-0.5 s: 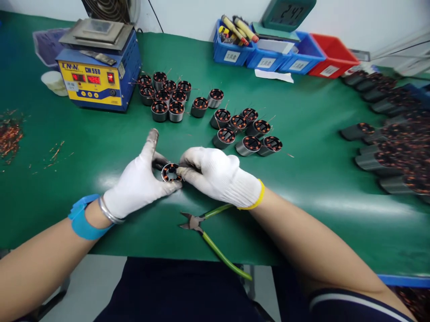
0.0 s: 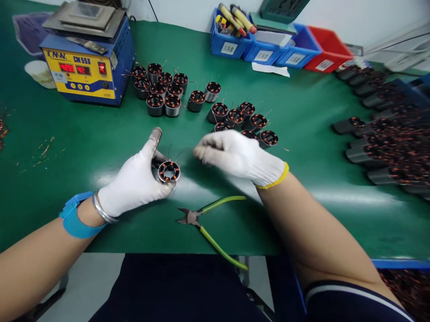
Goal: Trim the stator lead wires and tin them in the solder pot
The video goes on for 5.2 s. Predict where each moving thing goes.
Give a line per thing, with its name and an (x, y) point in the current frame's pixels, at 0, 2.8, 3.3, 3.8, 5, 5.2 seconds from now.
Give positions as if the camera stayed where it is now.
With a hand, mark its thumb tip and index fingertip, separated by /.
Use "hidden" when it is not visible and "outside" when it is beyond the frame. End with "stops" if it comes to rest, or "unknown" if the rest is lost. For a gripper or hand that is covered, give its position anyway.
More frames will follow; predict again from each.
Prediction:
copper-wound stator: (169, 173) (157, 162) (160, 164) (156, 169) (160, 176) (161, 177)
left hand: (173, 181)/(158, 129) (163, 178)/(167, 136) (171, 185)/(174, 153) (166, 183)/(165, 168) (164, 172)/(166, 172) (164, 173)/(168, 174)

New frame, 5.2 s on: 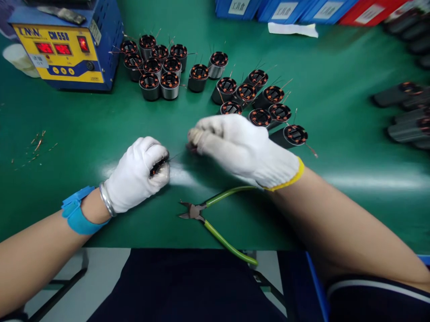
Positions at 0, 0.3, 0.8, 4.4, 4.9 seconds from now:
copper-wound stator: (159, 167) (158, 167) (159, 167) (150, 162) (142, 153)
left hand: (163, 163)/(167, 164) (163, 164)/(164, 164) (160, 167)/(163, 165) (158, 181)/(154, 167) (155, 160)/(149, 154)
right hand: (189, 132)/(194, 144) (169, 166)/(172, 167) (167, 169)/(173, 168) (204, 153)/(189, 153) (239, 234)/(235, 185)

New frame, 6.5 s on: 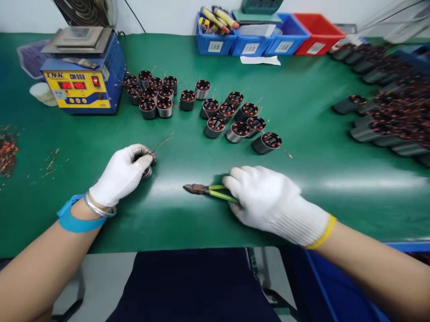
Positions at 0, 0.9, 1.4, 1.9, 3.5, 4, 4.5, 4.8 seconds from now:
copper-wound stator: (146, 166) (143, 162) (142, 161) (142, 161) (172, 166) (170, 161) (167, 170) (167, 172)
green-handled wire cutters: (215, 191) (182, 174) (179, 175) (176, 172) (182, 146) (184, 145) (182, 150) (181, 151)
left hand: (153, 156)/(153, 162) (153, 158)/(156, 160) (153, 158)/(156, 160) (153, 158)/(157, 161) (143, 147)/(148, 163) (130, 141)/(130, 159) (144, 170)/(150, 169) (147, 168)/(150, 163)
right hand: (236, 196)/(231, 186) (177, 202)/(180, 186) (177, 200)/(179, 186) (172, 194)/(173, 183) (170, 169)/(170, 159) (166, 161)/(173, 150) (167, 177)/(168, 154) (167, 177)/(167, 154)

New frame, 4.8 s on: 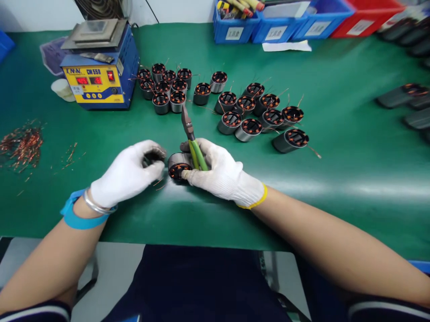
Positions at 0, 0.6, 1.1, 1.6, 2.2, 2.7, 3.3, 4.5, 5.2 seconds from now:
copper-wound stator: (179, 168) (178, 172) (177, 171) (179, 166) (166, 170) stops
green-handled wire cutters: (194, 147) (190, 150) (187, 148) (191, 145) (204, 157) (165, 194) (163, 195) (195, 145) (187, 141)
left hand: (160, 163)/(163, 158) (161, 180)/(153, 183) (150, 169)/(126, 181) (143, 150)/(132, 162) (173, 168)/(173, 156) (140, 124)/(150, 127) (133, 130)/(135, 120) (162, 154)/(167, 133) (162, 155)/(167, 130)
right hand: (179, 174)/(179, 149) (177, 176)/(178, 153) (174, 171)/(180, 157) (176, 163)/(185, 159) (185, 173)/(189, 152) (173, 207)/(158, 181) (172, 208)/(158, 181) (205, 150)/(196, 136) (199, 138)/(187, 128)

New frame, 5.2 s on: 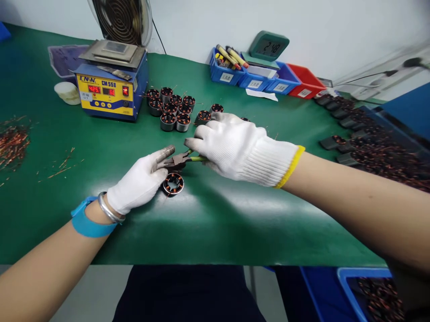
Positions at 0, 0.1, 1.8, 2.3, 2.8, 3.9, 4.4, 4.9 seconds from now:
copper-wound stator: (173, 184) (173, 185) hidden (148, 159) hidden hidden hidden hidden
green-handled wire cutters: (191, 158) (191, 158) (278, 210) (280, 215) stops
bunch of copper-wound stators: (250, 142) (250, 142) (250, 142) (249, 143) (241, 143) (240, 141) (209, 135) (180, 129)
right hand: (205, 157)/(194, 147) (205, 154)/(196, 147) (282, 218)/(292, 194) (254, 175)/(270, 126) (241, 173)/(260, 119) (240, 173)/(243, 123) unknown

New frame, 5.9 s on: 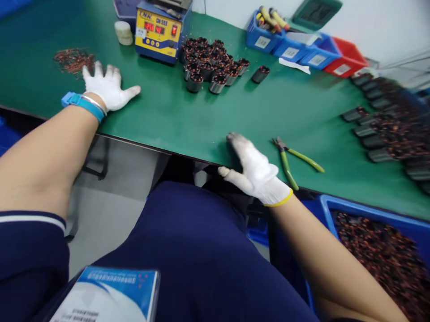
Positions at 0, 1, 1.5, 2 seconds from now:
left hand: (138, 86)/(114, 66) (161, 129)/(152, 108) (135, 92)/(104, 56) (106, 76)/(48, 62)
right hand: (219, 171)/(227, 137) (247, 158)/(256, 141) (246, 160)/(249, 141) (229, 153)/(238, 125)

